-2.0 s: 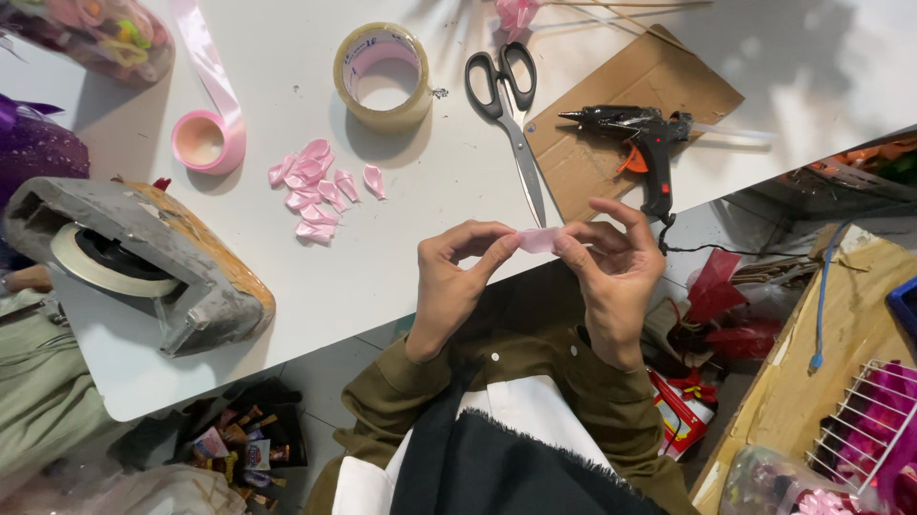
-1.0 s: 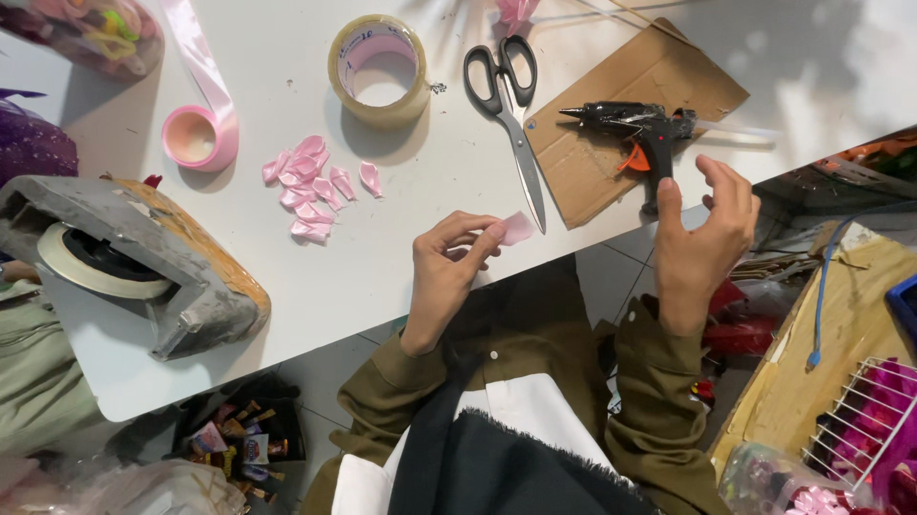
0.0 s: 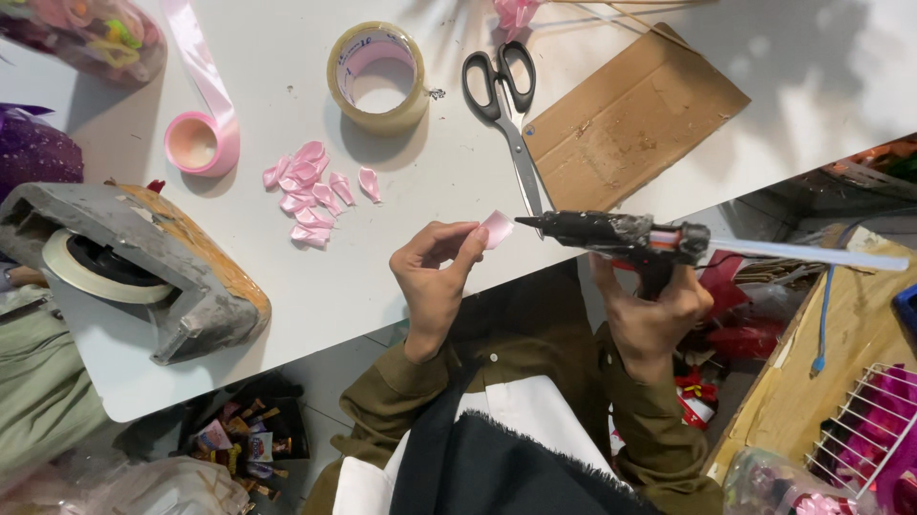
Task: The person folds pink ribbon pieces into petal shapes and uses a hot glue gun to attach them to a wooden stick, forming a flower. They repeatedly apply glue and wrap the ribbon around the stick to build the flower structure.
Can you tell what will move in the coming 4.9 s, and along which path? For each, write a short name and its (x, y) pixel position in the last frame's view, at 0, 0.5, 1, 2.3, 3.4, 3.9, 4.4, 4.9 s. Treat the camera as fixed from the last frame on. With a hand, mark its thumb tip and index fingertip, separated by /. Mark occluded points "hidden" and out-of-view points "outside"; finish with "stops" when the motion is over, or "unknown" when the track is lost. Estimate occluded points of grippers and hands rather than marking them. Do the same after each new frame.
small pink ribbon piece: (494, 229) (492, 234) (494, 233) (517, 224) (527, 264) (519, 265) (516, 257) (507, 256)
black hot glue gun: (630, 242) (607, 252) (603, 253) (646, 141) stops
left hand: (490, 232)/(480, 223) (486, 233)/(476, 226) (489, 233)/(479, 226) (501, 229)/(501, 222) (527, 261)/(524, 255) (518, 256)/(516, 260) (522, 261)/(516, 253) (505, 260)/(505, 255)
right hand: (603, 243)/(641, 253) (607, 263)/(629, 274) (601, 258)/(631, 275) (585, 231)/(576, 204) (518, 258)/(526, 255) (521, 259)/(530, 261) (519, 258)/(525, 261) (507, 264)/(510, 262)

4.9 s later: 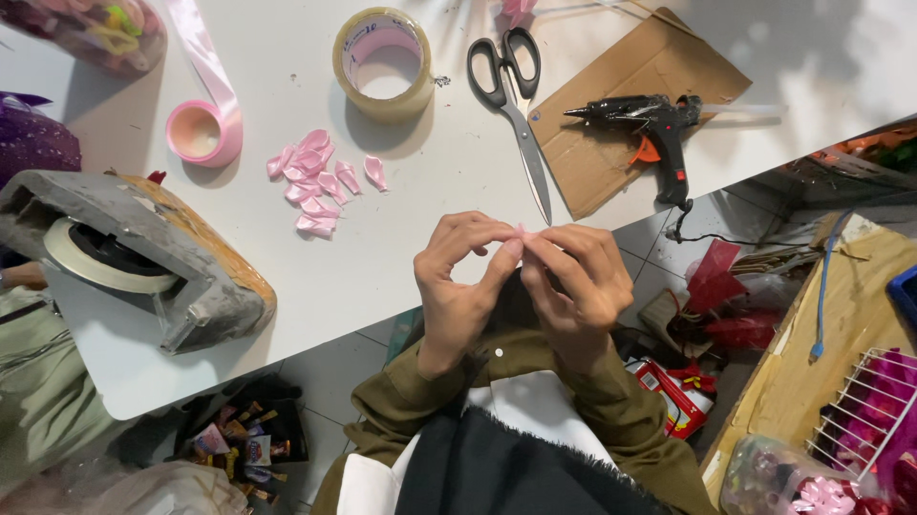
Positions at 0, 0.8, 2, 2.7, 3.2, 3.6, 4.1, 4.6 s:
small pink ribbon piece: (521, 236) (532, 247) (544, 253) (535, 250) (535, 258) (531, 267) (522, 269) (513, 256)
left hand: (520, 240)/(519, 235) (534, 252)/(530, 249) (542, 257)/(545, 249) (532, 250)/(536, 253) (535, 257)/(533, 257) (537, 268)/(535, 271) (530, 276)/(529, 273) (517, 265)/(517, 259)
right hand: (521, 245)/(524, 242) (544, 235)/(539, 237) (546, 240)/(546, 249) (535, 240)/(536, 252) (531, 255)/(541, 254) (538, 257)/(535, 267) (530, 259)/(533, 274) (521, 256)/(518, 253)

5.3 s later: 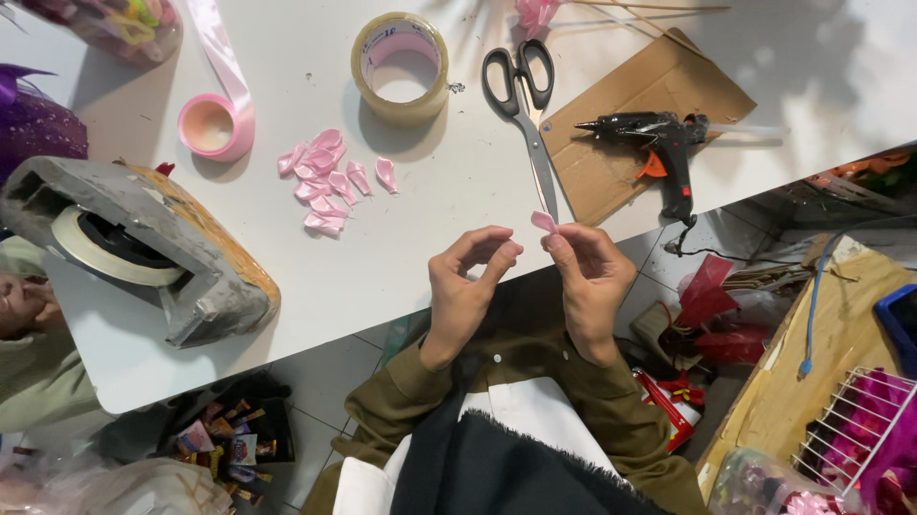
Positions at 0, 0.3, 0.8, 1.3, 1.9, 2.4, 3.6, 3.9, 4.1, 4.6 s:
small pink ribbon piece: (545, 223) (522, 230) (511, 236) (518, 239) (491, 216) stops
left hand: (518, 248)/(513, 232) (522, 245)/(516, 231) (514, 237)/(518, 235) (520, 247)/(520, 245) (494, 220)/(493, 221) stops
right hand: (540, 232)/(545, 224) (528, 236)/(522, 234) (514, 244)/(514, 242) (521, 247)/(519, 248) (496, 221)/(493, 226) stops

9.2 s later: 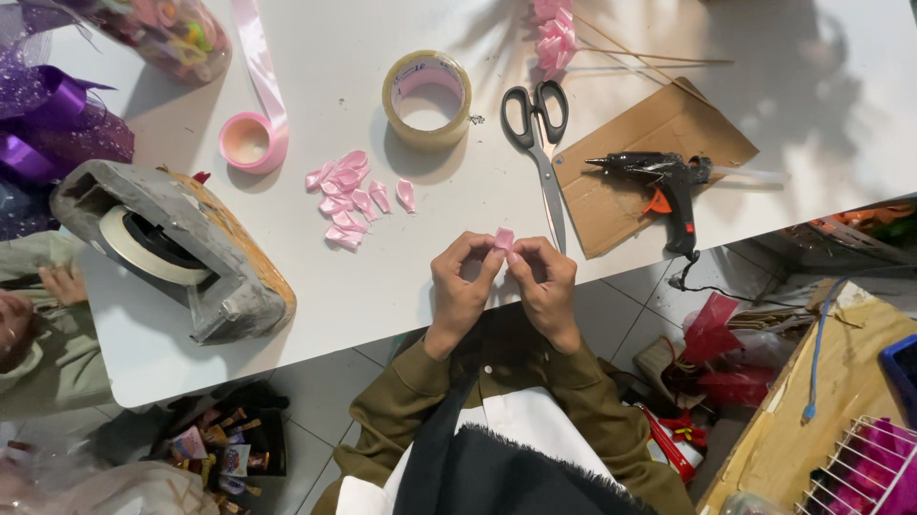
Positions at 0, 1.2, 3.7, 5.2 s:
small pink ribbon piece: (504, 240) (505, 260) (494, 256) (533, 280)
left hand: (503, 246)/(502, 245) (510, 258)/(497, 236) (476, 250)/(479, 249) (546, 285)/(527, 277)
right hand: (511, 250)/(507, 256) (510, 258)/(508, 270) (864, 152)/(842, 130) (524, 278)/(529, 288)

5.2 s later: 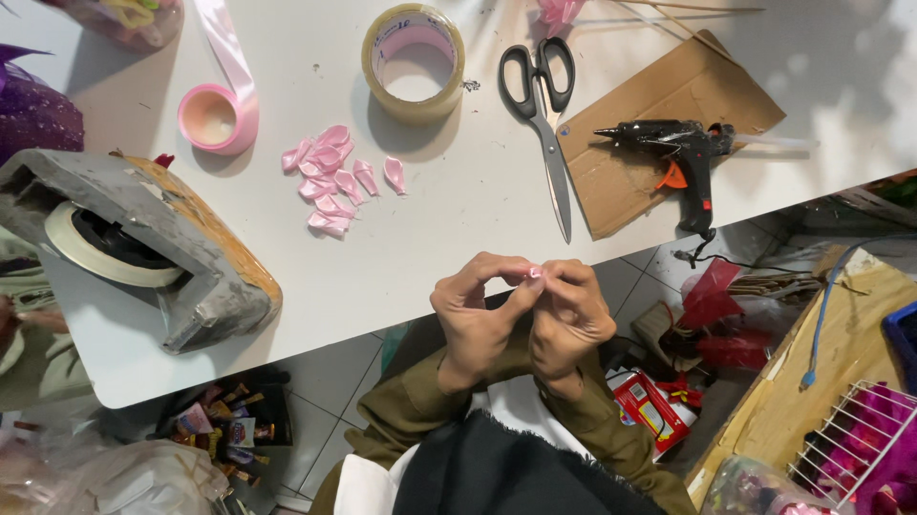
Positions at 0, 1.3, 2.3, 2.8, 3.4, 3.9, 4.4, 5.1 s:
small pink ribbon piece: (534, 273) (445, 219) (576, 288) (570, 254) (530, 232) (520, 222) stops
black hot glue gun: (683, 149) (683, 149) (683, 149) (683, 149) (688, 146) (679, 244) (636, 267) (627, 267)
left hand: (549, 280)/(529, 271) (435, 230)/(445, 227) (563, 264)/(562, 256) (556, 261)/(555, 258) (516, 239)/(513, 230) (507, 230)/(501, 216) stops
right hand: (524, 270)/(531, 281) (467, 165)/(450, 155) (580, 266)/(601, 261) (590, 235)/(607, 247) (701, 191)/(707, 166) (633, 251)/(678, 266) (619, 260)/(655, 271) (615, 259)/(647, 267)

